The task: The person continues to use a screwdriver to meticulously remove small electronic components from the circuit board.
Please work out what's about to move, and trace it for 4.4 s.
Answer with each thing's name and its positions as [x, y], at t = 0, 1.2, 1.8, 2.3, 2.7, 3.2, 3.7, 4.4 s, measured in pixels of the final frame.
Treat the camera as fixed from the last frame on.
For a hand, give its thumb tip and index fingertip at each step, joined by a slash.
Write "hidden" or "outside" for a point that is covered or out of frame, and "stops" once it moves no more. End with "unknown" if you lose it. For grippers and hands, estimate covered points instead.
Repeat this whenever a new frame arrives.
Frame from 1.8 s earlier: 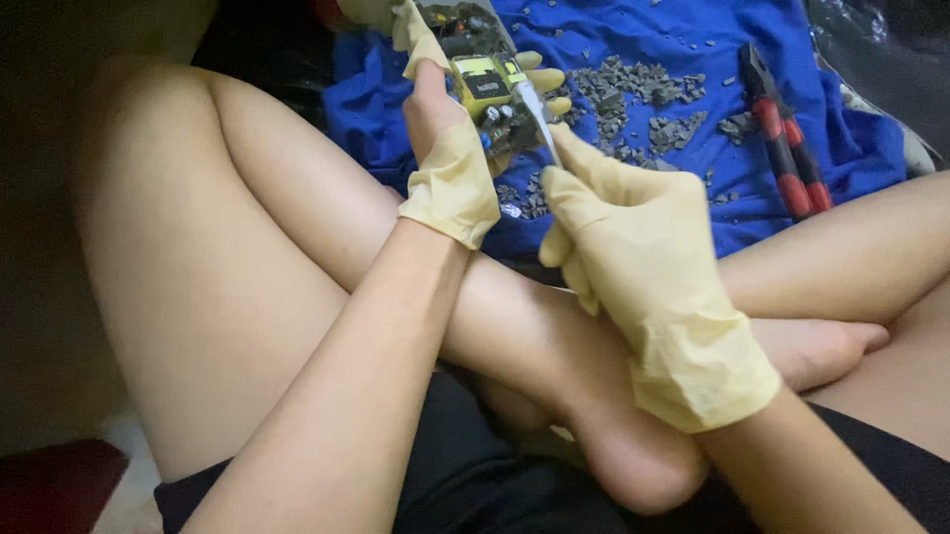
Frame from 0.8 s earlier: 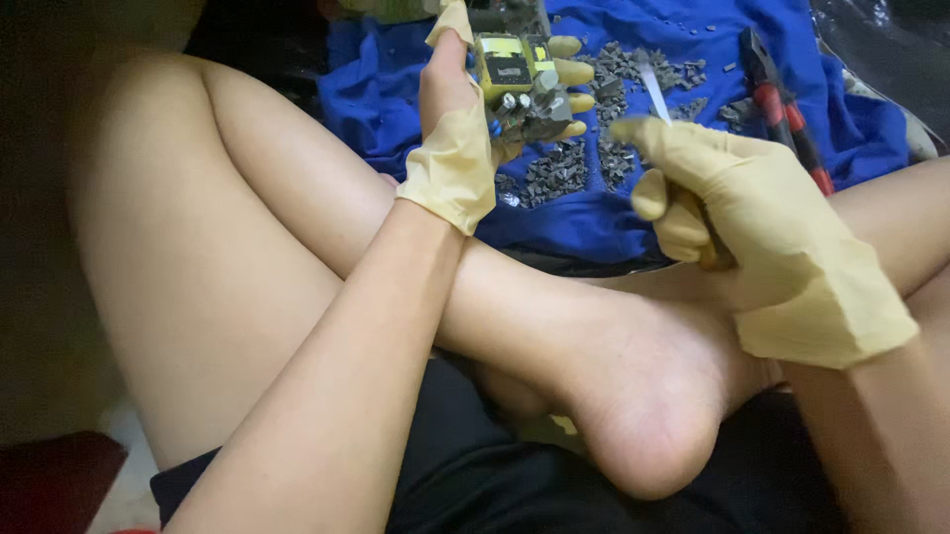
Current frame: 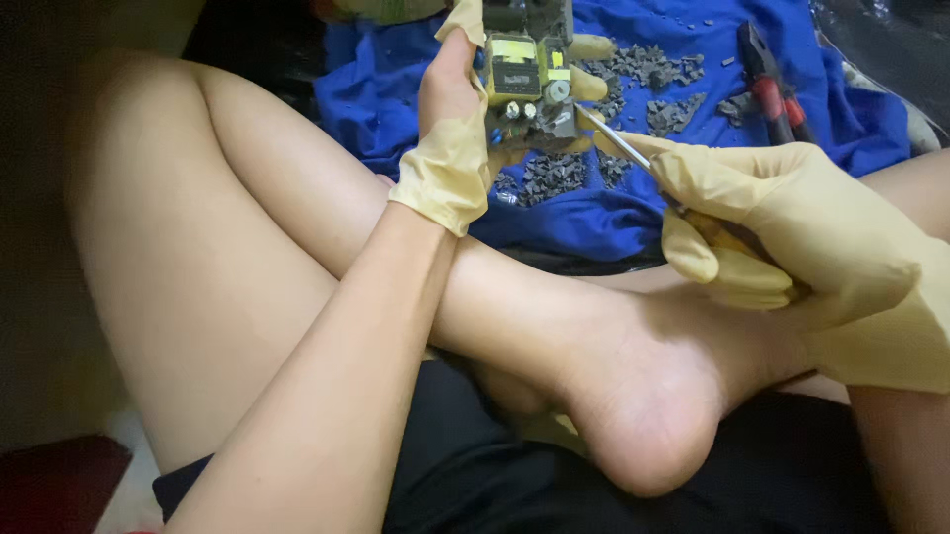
circuit board with grey coating: [527, 59] [542, 71] [535, 63] [538, 68] [532, 64] [558, 89] [563, 87] [573, 95]
flathead screwdriver with yellow handle: [671, 187] [678, 192] [690, 191] [674, 191] [657, 164] [682, 219] [679, 219] [658, 212]
left hand: [481, 28]/[508, 66] [505, 77]/[517, 84] [481, 2]/[530, 42] [485, 43]/[502, 63] [488, 30]/[522, 62] [517, 81]/[489, 98] [517, 82]/[484, 95] [527, 100]/[501, 111]
right hand: [660, 167]/[692, 250] [659, 169]/[611, 200] [693, 177]/[625, 181] [662, 156]/[729, 237] [651, 155]/[620, 122] [676, 207]/[674, 253] [666, 203]/[689, 260] [653, 205]/[598, 218]

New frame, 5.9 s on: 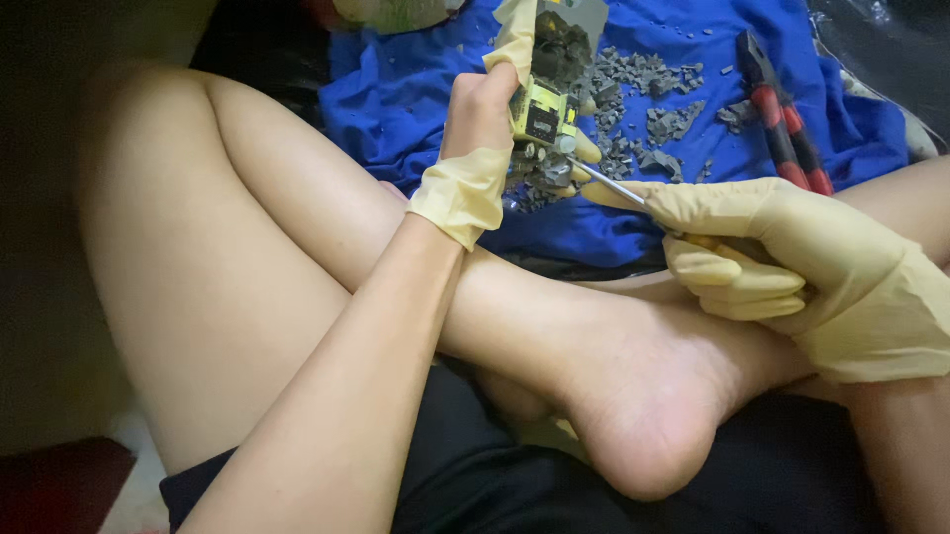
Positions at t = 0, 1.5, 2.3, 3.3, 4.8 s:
circuit board with grey coating: [555, 90] [548, 84] [545, 90] [521, 81] [564, 101]
flathead screwdriver with yellow handle: [663, 220] [647, 214] [644, 213] [645, 205] [690, 146]
left hand: [515, 84]/[477, 105] [502, 77]/[484, 116] [505, 97]/[498, 122] [484, 77]/[468, 113] [525, 93]/[513, 130]
right hand: [649, 201]/[732, 274] [629, 212]/[595, 194] [626, 215]/[594, 194] [625, 205]/[599, 189] [625, 156]/[630, 188]

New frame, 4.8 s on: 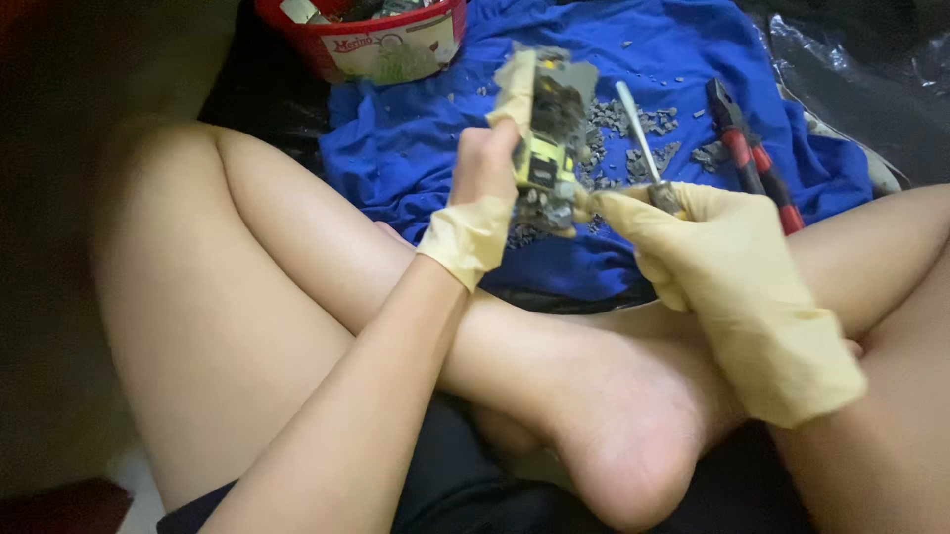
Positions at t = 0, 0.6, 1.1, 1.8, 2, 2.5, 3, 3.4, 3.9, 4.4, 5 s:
flathead screwdriver with yellow handle: [661, 190] [634, 182] [633, 184] [620, 196] [619, 196] [628, 190] [636, 183] [654, 176] [641, 181] [637, 180] [633, 185]
left hand: [513, 137]/[503, 171] [533, 145]/[537, 180] [521, 139]/[523, 168] [506, 133]/[506, 160] [509, 136]/[510, 163] [505, 137]/[511, 155] [504, 138]/[511, 157] [507, 134]/[512, 153] [500, 132]/[505, 148] [508, 129]/[508, 141] [507, 129]/[501, 141]
right hand: [603, 199]/[609, 227] [573, 201]/[596, 223] [572, 205]/[593, 222] [567, 194]/[600, 256] [573, 193]/[603, 257] [575, 194]/[601, 243] [583, 192]/[604, 233] [605, 197]/[618, 226] [603, 208]/[619, 237] [600, 203]/[617, 238] [593, 211]/[608, 239]

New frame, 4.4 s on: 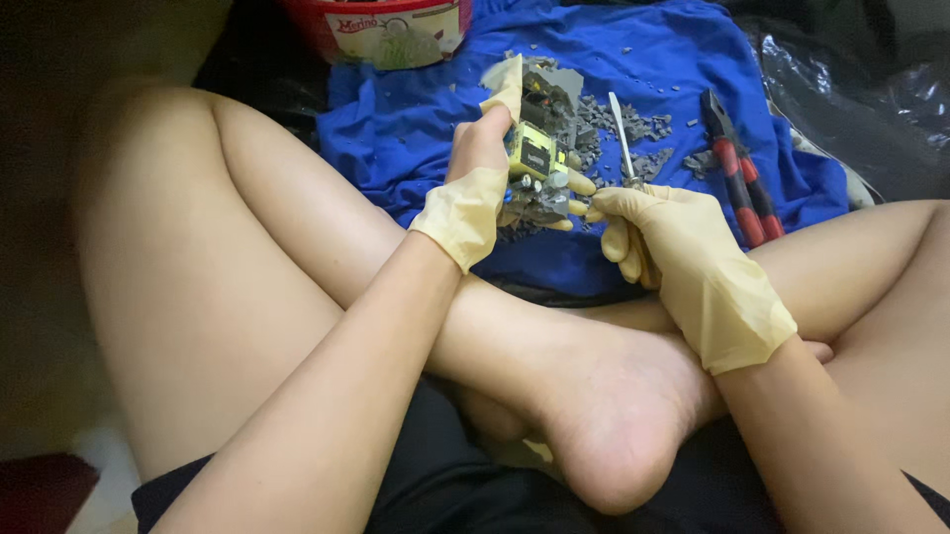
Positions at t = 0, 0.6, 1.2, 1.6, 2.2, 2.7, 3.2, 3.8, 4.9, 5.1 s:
circuit board with grey coating: [542, 142] [541, 143] [538, 148] [537, 149] [532, 119] [511, 111] [549, 130] stops
flathead screwdriver with yellow handle: [632, 181] [628, 186] [627, 187] [637, 184] [643, 186] [652, 237] [657, 248] [646, 247] [635, 244] [633, 242]
left hand: [507, 124]/[506, 137] [507, 124]/[499, 137] [512, 126]/[501, 141] [512, 133]/[508, 147] [487, 112]/[492, 144] [487, 115]/[491, 142] [516, 122]/[491, 152] [515, 118]/[487, 150] [527, 133]/[500, 167] [521, 126]/[501, 167]
right hand: [595, 202]/[609, 236] [588, 209]/[600, 237] [585, 205]/[598, 238] [602, 203]/[606, 224] [641, 159]/[611, 188] [647, 229]/[643, 286] [652, 232]/[683, 305] [638, 241]/[607, 239] [621, 247]/[601, 262] [631, 249]/[593, 234]

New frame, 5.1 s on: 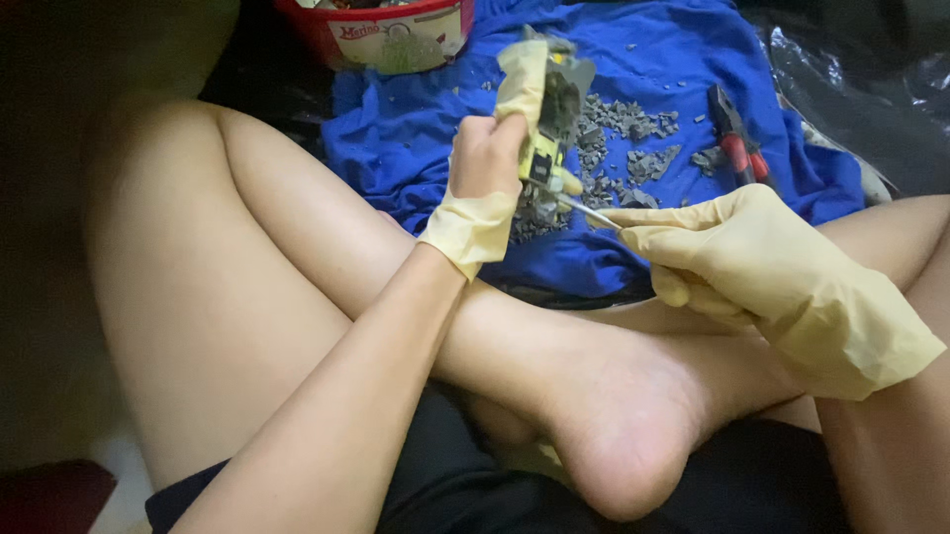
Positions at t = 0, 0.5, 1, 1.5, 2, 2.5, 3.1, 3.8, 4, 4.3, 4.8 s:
circuit board with grey coating: [552, 133] [529, 116] [533, 113] [545, 128] [566, 148] [568, 138] [554, 132] [519, 143] stops
flathead screwdriver with yellow handle: [638, 240] [643, 230] [669, 233] [676, 235] [667, 234] [670, 240] [663, 233] [664, 239] [649, 253] [630, 255] [626, 256]
left hand: [523, 126]/[503, 168] [488, 111]/[465, 146] [488, 116]/[489, 134] [520, 91]/[598, 153] [551, 122]/[609, 168] [539, 106]/[603, 159] [530, 93]/[604, 154] [506, 121]/[566, 191] [502, 132]/[551, 193] [502, 124]/[539, 178] [493, 115]/[511, 156]
right hand: [637, 248]/[597, 234] [639, 233]/[607, 227] [677, 220]/[665, 277] [685, 222]/[637, 229] [680, 224]/[678, 279] [678, 224]/[653, 266] [661, 224]/[673, 279] [658, 246]/[638, 229] [644, 253]/[622, 244] [620, 255]/[603, 253] [615, 257]/[600, 255]

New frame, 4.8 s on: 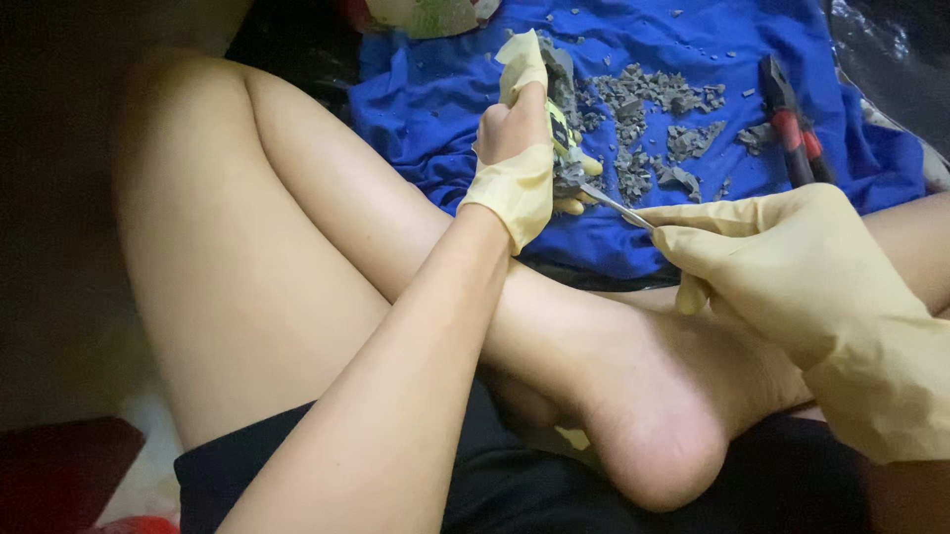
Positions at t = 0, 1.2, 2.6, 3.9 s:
circuit board with grey coating: [560, 120] [553, 109] [557, 108] [529, 101]
flathead screwdriver with yellow handle: [667, 239] [638, 215] [621, 212] [630, 218]
left hand: [529, 84]/[543, 130] [515, 94]/[538, 134] [533, 90]/[540, 138] [490, 91]/[520, 119]
right hand: [655, 239]/[637, 237] [624, 212]/[609, 213] [613, 235]/[608, 208] [631, 236]/[629, 195]

